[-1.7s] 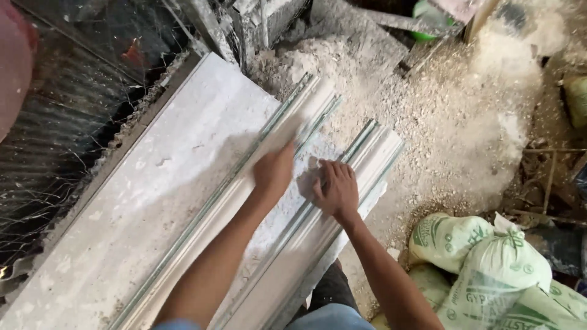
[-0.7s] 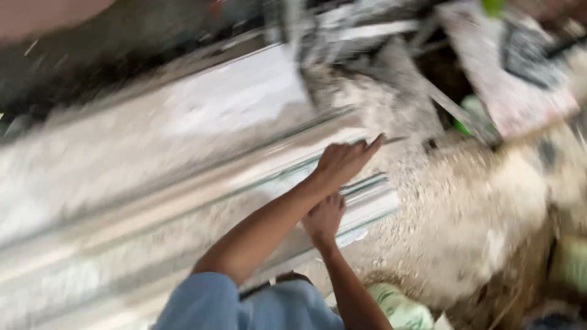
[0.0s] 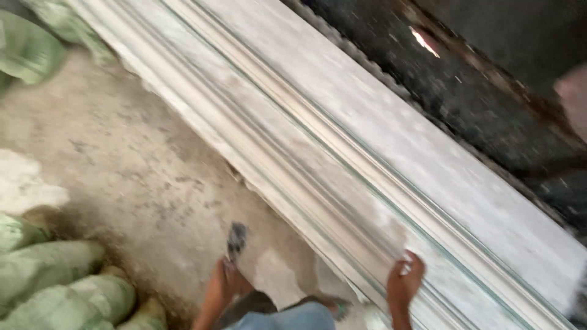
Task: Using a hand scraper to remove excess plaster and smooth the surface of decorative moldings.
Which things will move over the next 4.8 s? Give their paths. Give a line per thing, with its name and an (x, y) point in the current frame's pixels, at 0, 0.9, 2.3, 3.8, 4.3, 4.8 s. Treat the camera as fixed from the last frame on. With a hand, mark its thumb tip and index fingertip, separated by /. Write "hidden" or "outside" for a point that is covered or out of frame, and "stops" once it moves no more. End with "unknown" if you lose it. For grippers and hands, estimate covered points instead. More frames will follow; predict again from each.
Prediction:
plaster-stained metal hand scraper: (235, 246) (119, 121) outside outside outside outside
left hand: (232, 266)/(227, 254) (117, 123)/(126, 135) (104, 0)/(110, 1) outside outside outside
right hand: (403, 260)/(408, 250) (149, 100)/(154, 104) outside (156, 52)/(181, 66) (138, 37)/(159, 61) (134, 35)/(157, 66)

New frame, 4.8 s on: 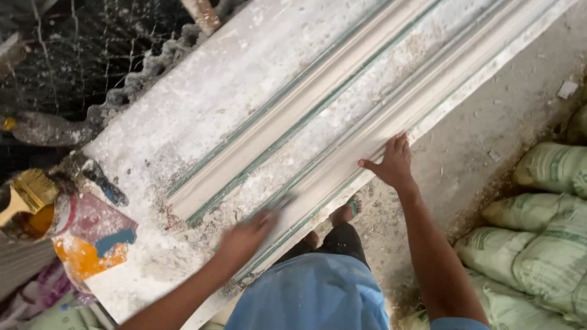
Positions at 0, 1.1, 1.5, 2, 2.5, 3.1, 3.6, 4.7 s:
plaster-stained metal hand scraper: (278, 205) (397, 96) (317, 163) (431, 77) (421, 78) (403, 89) (488, 5) outside
left hand: (259, 235)/(274, 219) (390, 115)/(388, 106) (317, 178)/(309, 168) (428, 77)/(416, 77) (408, 102)/(418, 85) (406, 100)/(395, 96) (481, 9)/(475, 11) outside
right hand: (355, 165)/(395, 137) (381, 151)/(409, 129) (407, 118)/(447, 90) (412, 117)/(447, 90) (419, 112)/(451, 88) (488, 49)/(530, 21) (491, 46)/(523, 22) outside

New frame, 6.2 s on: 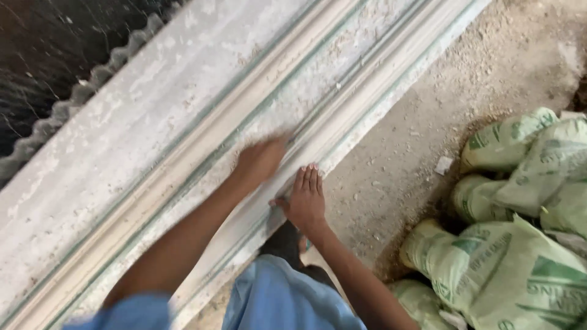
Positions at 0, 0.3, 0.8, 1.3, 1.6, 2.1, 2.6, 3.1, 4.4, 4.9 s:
plaster-stained metal hand scraper: (292, 138) (238, 178) (333, 79) (339, 78) (396, 12) (391, 18) (366, 57) outside outside outside
left hand: (284, 148)/(288, 137) (234, 196)/(232, 187) (327, 86)/(322, 87) (324, 107)/(335, 92) (384, 41)/(391, 32) (386, 33)/(380, 28) (349, 82)/(364, 63) (413, 17)/(425, 2) outside outside
right hand: (270, 201)/(302, 165) (271, 198)/(303, 163) (350, 140)/(356, 120) (383, 70)/(417, 47) (394, 65)/(422, 40) outside outside outside outside outside

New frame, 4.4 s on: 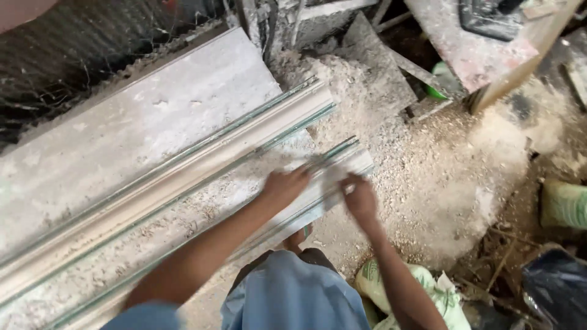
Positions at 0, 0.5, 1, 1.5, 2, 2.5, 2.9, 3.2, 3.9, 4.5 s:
plaster-stained metal hand scraper: (317, 164) (356, 146) (353, 142) (238, 231) outside outside outside outside outside outside
left hand: (296, 183)/(310, 175) (337, 158)/(342, 159) (345, 161)/(346, 147) (228, 255)/(238, 243) outside outside outside outside outside outside
right hand: (338, 189)/(339, 179) (347, 171)/(359, 166) (344, 177)/(356, 172) (349, 161)/(361, 144) outside/(145, 328) outside outside outside outside outside

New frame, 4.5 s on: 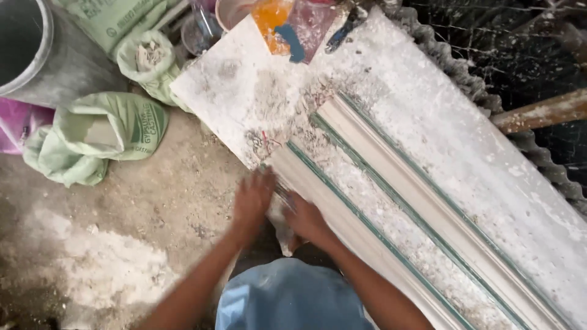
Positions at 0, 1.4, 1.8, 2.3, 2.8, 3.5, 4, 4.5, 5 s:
plaster-stained metal hand scraper: (283, 196) (312, 231) (318, 231) (315, 237) outside outside outside outside outside
left hand: (268, 195)/(271, 184) (290, 219)/(298, 224) (298, 228)/(309, 227) (284, 215)/(305, 234) outside outside outside outside outside
right hand: (286, 209)/(287, 197) (323, 308)/(326, 299) outside/(322, 326) outside/(368, 328) outside outside outside outside outside

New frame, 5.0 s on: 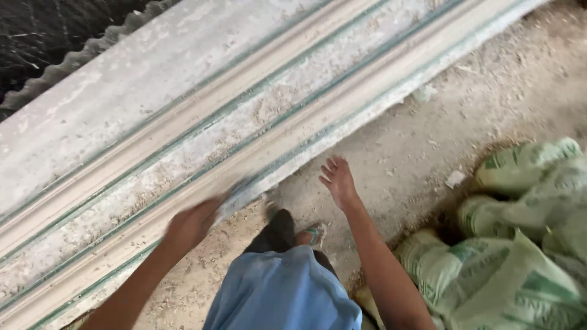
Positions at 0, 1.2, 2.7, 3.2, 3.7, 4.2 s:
plaster-stained metal hand scraper: (235, 192) (345, 123) (452, 41) (461, 31) (453, 36) (468, 22)
left hand: (221, 211)/(225, 197) (320, 145)/(342, 130) (446, 49)/(440, 51) (452, 45)/(446, 45) (451, 41)/(441, 46) (464, 32)/(456, 33)
right hand: (342, 158)/(333, 157) (420, 98)/(395, 108) (504, 39)/(477, 56) (500, 38)/(475, 56) (500, 40)/(469, 54) (499, 43)/(470, 60)

